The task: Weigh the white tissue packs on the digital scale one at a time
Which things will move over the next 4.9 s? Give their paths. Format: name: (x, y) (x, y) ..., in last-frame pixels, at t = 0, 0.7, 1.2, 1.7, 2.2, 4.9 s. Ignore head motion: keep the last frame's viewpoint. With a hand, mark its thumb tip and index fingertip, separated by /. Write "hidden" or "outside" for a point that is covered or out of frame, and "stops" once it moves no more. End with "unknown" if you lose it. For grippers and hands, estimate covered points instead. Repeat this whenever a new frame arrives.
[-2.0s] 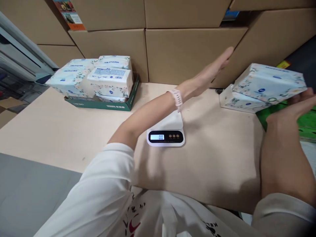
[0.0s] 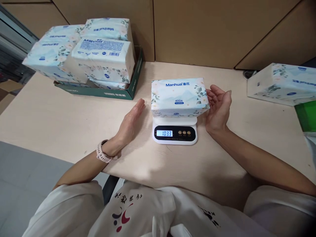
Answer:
right hand: (231, 85)/(208, 88) (234, 85)/(208, 88) (236, 85)/(208, 88) (232, 86)/(208, 90) (232, 85)/(208, 89) (230, 72)/(238, 54)

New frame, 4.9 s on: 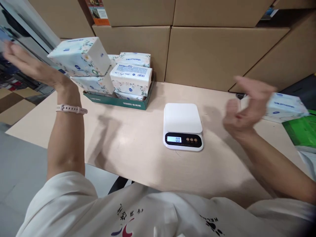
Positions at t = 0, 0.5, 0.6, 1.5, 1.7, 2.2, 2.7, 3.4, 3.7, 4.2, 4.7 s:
white floral tissue pack: (280, 107) (280, 107) (268, 103) (196, 107) (191, 111) (188, 109) stops
right hand: (228, 92)/(232, 81) outside/(303, 105) (300, 108)/(292, 103) (207, 126)/(207, 103) (210, 125)/(204, 107) (226, 115)/(209, 112) (223, 114)/(206, 110) (231, 115)/(206, 111) (233, 114)/(205, 111) (229, 114)/(205, 112) (224, 113)/(203, 112)

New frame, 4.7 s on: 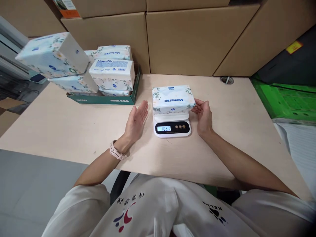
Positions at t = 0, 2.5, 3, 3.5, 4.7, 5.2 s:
white floral tissue pack: (53, 55) (53, 55) (53, 58) outside (171, 101) (171, 100)
right hand: (206, 98)/(189, 100) (126, 62)/(125, 48) (24, 77)/(60, 64) outside (203, 105)/(194, 101) (202, 104)/(192, 102)

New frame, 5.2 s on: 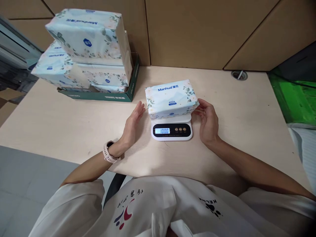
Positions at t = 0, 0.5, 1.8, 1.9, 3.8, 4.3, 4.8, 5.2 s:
white floral tissue pack: (171, 99) (171, 99) (171, 99) (171, 99) hidden (271, 81) stops
white floral tissue pack: (88, 36) (88, 36) (88, 36) (88, 36) (88, 36) (88, 36) (110, 38) (172, 98)
right hand: (208, 105)/(196, 101) (210, 105)/(197, 101) (210, 97)/(192, 97) (210, 97)/(192, 97) (286, 81)/outside (182, 52)/(166, 54) (156, 53)/(146, 34) (194, 110)/(188, 88)

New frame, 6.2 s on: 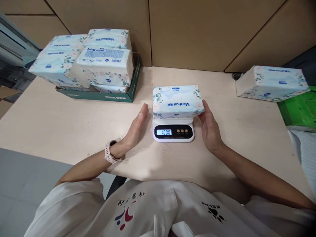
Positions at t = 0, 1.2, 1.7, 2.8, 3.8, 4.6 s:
white floral tissue pack: (177, 101) (177, 101) (177, 101) (177, 101) (219, 85) (231, 78)
right hand: (205, 115)/(201, 98) (206, 115)/(199, 99) (206, 115)/(198, 99) (206, 115)/(196, 102) (232, 93)/(235, 84) (223, 88)/(227, 79)

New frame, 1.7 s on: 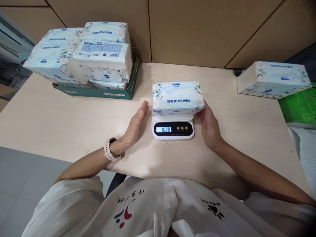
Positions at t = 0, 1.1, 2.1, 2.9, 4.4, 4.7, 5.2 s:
white floral tissue pack: (177, 98) (177, 98) (220, 81) (232, 74) stops
white tissue pack with barcode label: (103, 61) (103, 61) hidden hidden (138, 63) (172, 93) (175, 98)
right hand: (207, 112)/(199, 96) (206, 112)/(196, 98) (233, 89)/(236, 81) (223, 85)/(228, 75) (169, 51)/(161, 62) (199, 99)/(191, 97) (212, 103)/(199, 100)

